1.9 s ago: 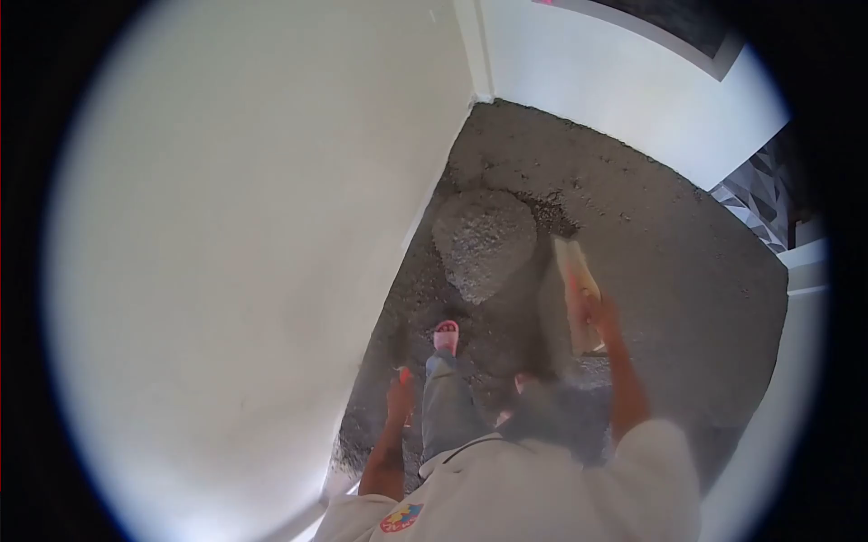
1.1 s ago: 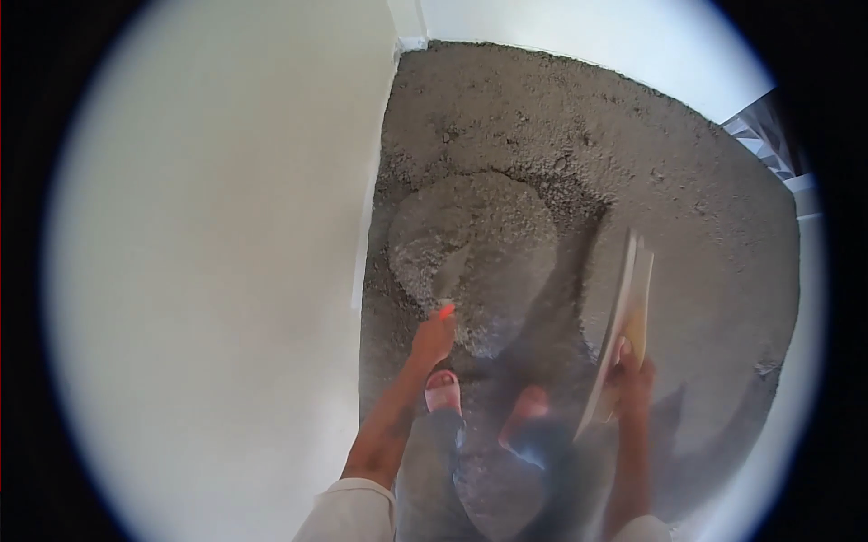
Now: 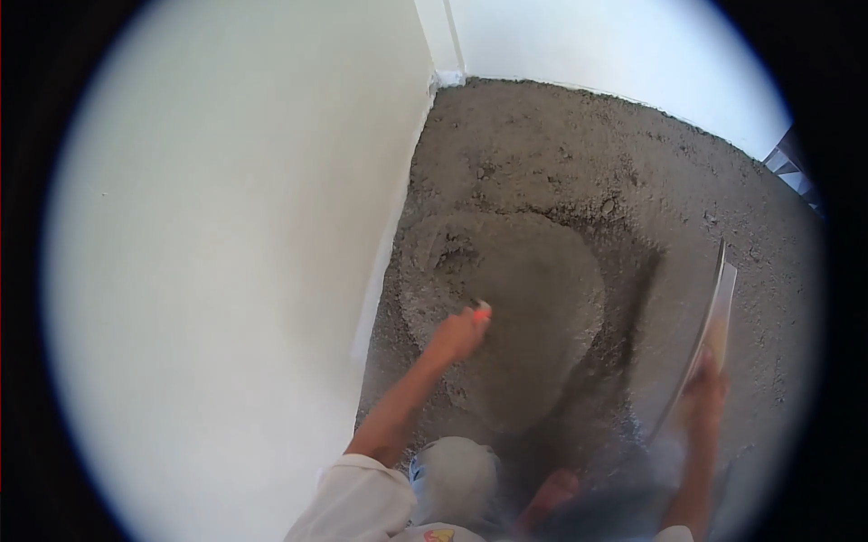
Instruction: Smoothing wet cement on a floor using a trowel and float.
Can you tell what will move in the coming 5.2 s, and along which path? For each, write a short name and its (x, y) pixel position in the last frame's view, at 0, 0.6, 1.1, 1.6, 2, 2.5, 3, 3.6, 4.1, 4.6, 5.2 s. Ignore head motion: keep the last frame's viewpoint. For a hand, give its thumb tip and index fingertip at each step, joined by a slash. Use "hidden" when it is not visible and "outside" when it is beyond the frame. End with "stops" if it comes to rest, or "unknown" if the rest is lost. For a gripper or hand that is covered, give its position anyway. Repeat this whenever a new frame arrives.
pointed trowel with orange handle: (481, 309) (411, 247) (405, 246) (401, 233) (412, 254) (406, 217) (403, 230) (435, 238) (455, 261) (485, 295) (413, 330)
rectangular float with wooden handle: (704, 350) (726, 363) (718, 374) (722, 391) (719, 389) (728, 402) (722, 395) (743, 389) (751, 390) (760, 409) (760, 397)
left hand: (486, 319)/(470, 320) (416, 257)/(405, 266) (412, 252)/(399, 259) (414, 247)/(407, 251) (418, 268)/(404, 270) (417, 229)/(408, 233) (410, 240)/(399, 243) (441, 253)/(427, 250) (461, 281)/(446, 278) (495, 317)/(476, 308) (435, 346)/(430, 350)
right hand: (709, 353)/(702, 369) (729, 371)/(721, 387) (726, 380)/(715, 397) (731, 392)/(720, 411) (728, 385)/(719, 405) (736, 405)/(723, 423) (735, 397)/(722, 416) (751, 395)/(735, 415) (761, 395)/(743, 412) (784, 412)/(775, 385) (777, 395)/(766, 386)

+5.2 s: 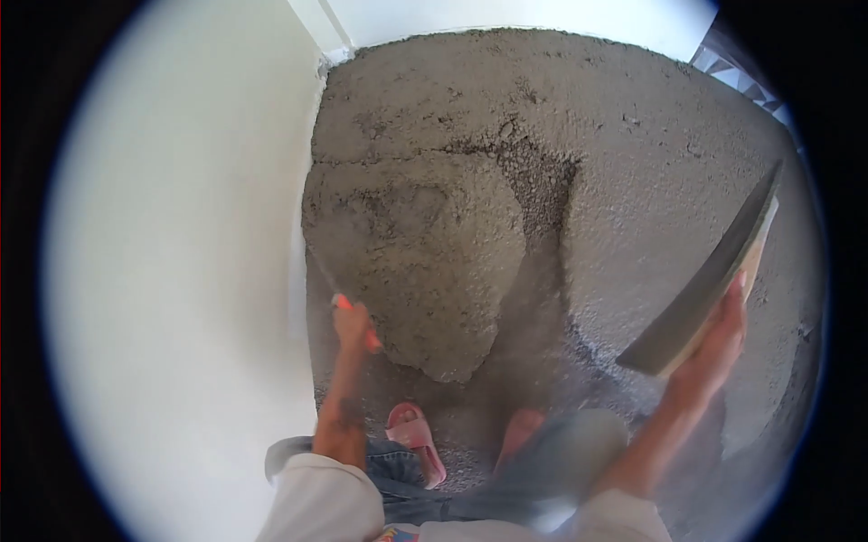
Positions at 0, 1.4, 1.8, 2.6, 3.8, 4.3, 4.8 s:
pointed trowel with orange handle: (338, 297) (468, 198) (520, 181) (510, 183) (542, 187) (560, 205) (409, 181)
rectangular float with wooden handle: (719, 285) (705, 254) (715, 255) (710, 252) (736, 273) (719, 260) (719, 260)
left hand: (362, 307)/(360, 313) (486, 220)/(465, 216) (523, 198)/(514, 200) (514, 204)/(497, 194) (546, 215)/(533, 200) (560, 222)/(548, 223) (409, 197)/(401, 207)
right hand: (742, 278)/(724, 270) (726, 260)/(709, 262) (731, 263)/(713, 264) (727, 256)/(708, 258) (752, 281)/(733, 282) (736, 270)/(720, 273) (737, 269)/(723, 270)

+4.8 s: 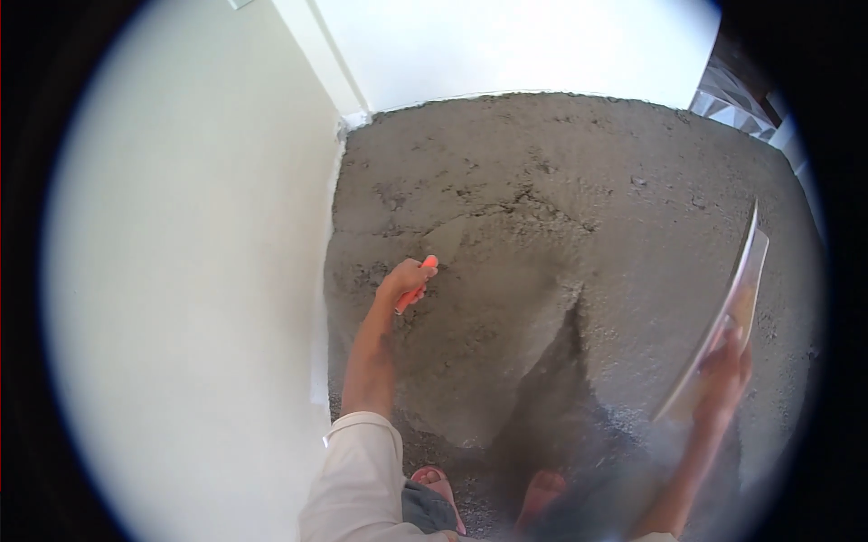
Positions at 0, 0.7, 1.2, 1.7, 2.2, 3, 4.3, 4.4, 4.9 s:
pointed trowel with orange handle: (433, 256) (326, 262) (464, 238) (456, 239) (544, 247) (519, 303) (359, 356) (352, 364) (342, 300)
rectangular float with wooden handle: (724, 322) (717, 349) (732, 359) (763, 364) (730, 336) (722, 344) (694, 319) (694, 317) (676, 323)
left hand: (433, 272)/(426, 282) (328, 260)/(328, 277) (468, 239)/(468, 258) (457, 236)/(463, 256) (546, 256)/(538, 262) (521, 306)/(506, 322) (362, 361)/(359, 369) (357, 370)/(354, 380) (348, 305)/(353, 320)
right hand: (741, 329)/(729, 330) (728, 351)/(718, 360) (746, 363)/(732, 365) (771, 370)/(762, 370) (746, 338)/(735, 335) (739, 344)/(727, 336) (710, 327)/(698, 325) (710, 325)/(698, 324) (694, 331)/(686, 331)

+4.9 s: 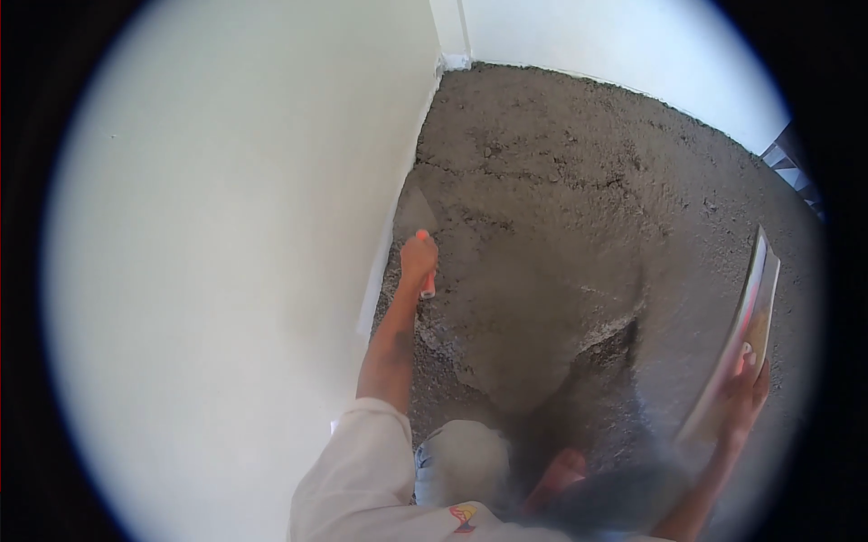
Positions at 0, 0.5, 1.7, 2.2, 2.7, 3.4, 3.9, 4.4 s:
pointed trowel with orange handle: (422, 233) (453, 285) (658, 294) (715, 272) (743, 339) (775, 402) (760, 432) (758, 441)
rectangular float with wooden handle: (743, 341) (677, 331) (647, 321) (428, 277) (436, 217) (432, 182) (477, 196) (516, 194)
left hand: (428, 240)/(427, 256) (455, 294)/(456, 306) (643, 319)/(644, 312) (444, 277)/(443, 262) (443, 215)/(440, 194) (434, 177)/(441, 175) (477, 188)/(482, 181) (520, 184)/(526, 181)
right hand: (756, 352)/(747, 351) (695, 344)/(700, 332) (665, 345)/(647, 319) (706, 339)/(690, 340) (727, 399)/(720, 405) (765, 433)/(758, 435) (745, 460)/(739, 461) (744, 500)/(738, 499)

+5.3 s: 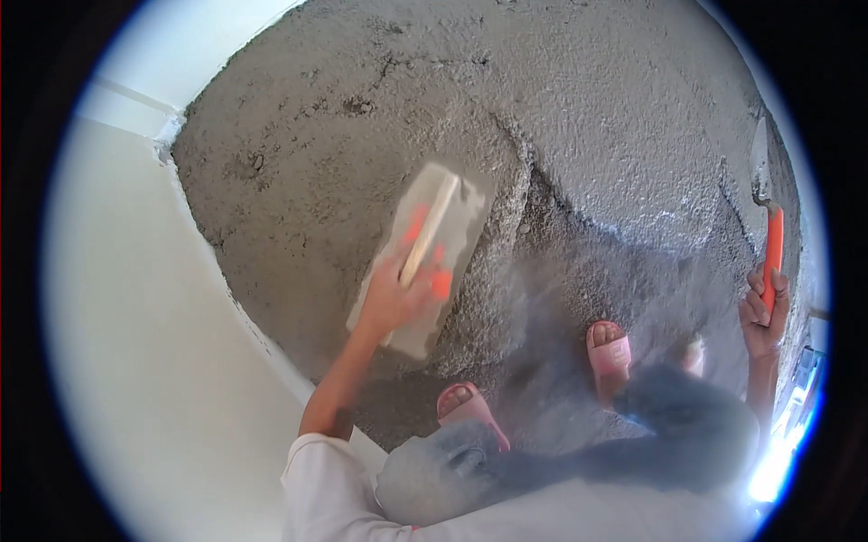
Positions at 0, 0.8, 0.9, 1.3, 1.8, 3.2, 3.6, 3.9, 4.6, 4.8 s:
pointed trowel with orange handle: (774, 213) (789, 213) (793, 215) (802, 223) (781, 196) (756, 192) (681, 126) (664, 127) (652, 71) (696, 74)
rectangular float with wooden handle: (419, 262) (429, 248) (436, 218) (432, 184) (466, 131) (268, 243) (309, 335) (251, 277) (343, 245) (381, 201)
left hand: (428, 270)/(426, 229) (436, 273)/(453, 238) (443, 234)/(461, 194) (440, 200)/(438, 165) (490, 141)/(487, 120) (270, 241)/(270, 239) (308, 339)/(302, 326) (250, 272)/(240, 259) (350, 249)/(328, 231) (376, 199)/(347, 196)
right hand: (776, 269)/(765, 269) (792, 278)/(781, 273) (792, 282)/(781, 275) (797, 292)/(786, 281) (786, 266)/(773, 256) (771, 244)/(760, 239) (713, 181)/(696, 187) (698, 213)/(691, 211) (676, 166)/(666, 149) (698, 165)/(695, 166)

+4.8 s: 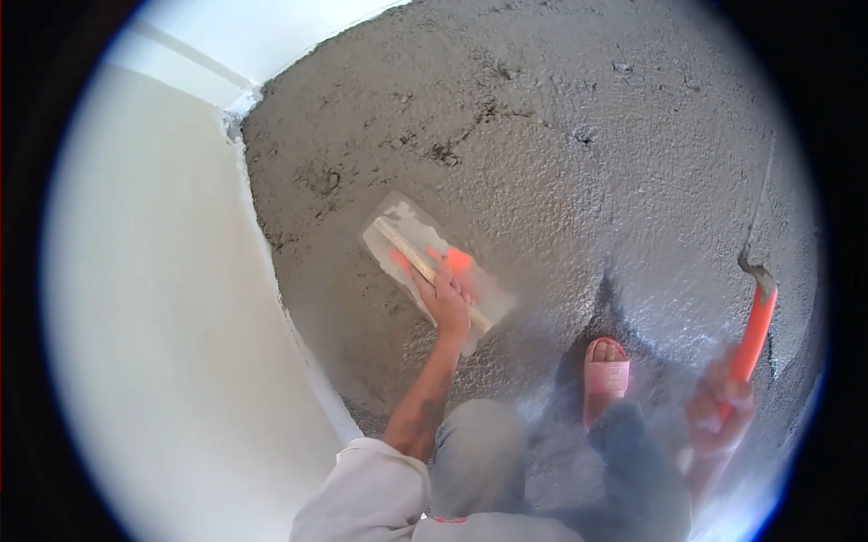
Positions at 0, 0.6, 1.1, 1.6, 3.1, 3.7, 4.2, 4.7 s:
pointed trowel with orange handle: (765, 285) (771, 310) (768, 310) (765, 335) (779, 313) (772, 306) (767, 290) (756, 311)
rectangular float with wooden handle: (437, 274) (442, 197) (464, 139) (493, 100) (508, 240) (508, 142) (342, 213) (506, 123)
left hand: (433, 274)/(404, 256) (440, 171)/(433, 166) (475, 120)/(465, 119) (496, 93)/(499, 89) (512, 263)/(526, 221) (520, 153)/(520, 138) (352, 204)/(345, 202) (521, 125)/(507, 103)
right hand: (720, 376)/(720, 366) (741, 382)/(739, 374) (745, 384)/(741, 379) (742, 399)/(739, 389) (748, 383)/(744, 376) (746, 376)/(741, 370) (739, 365)/(735, 359) (731, 379)/(725, 372)

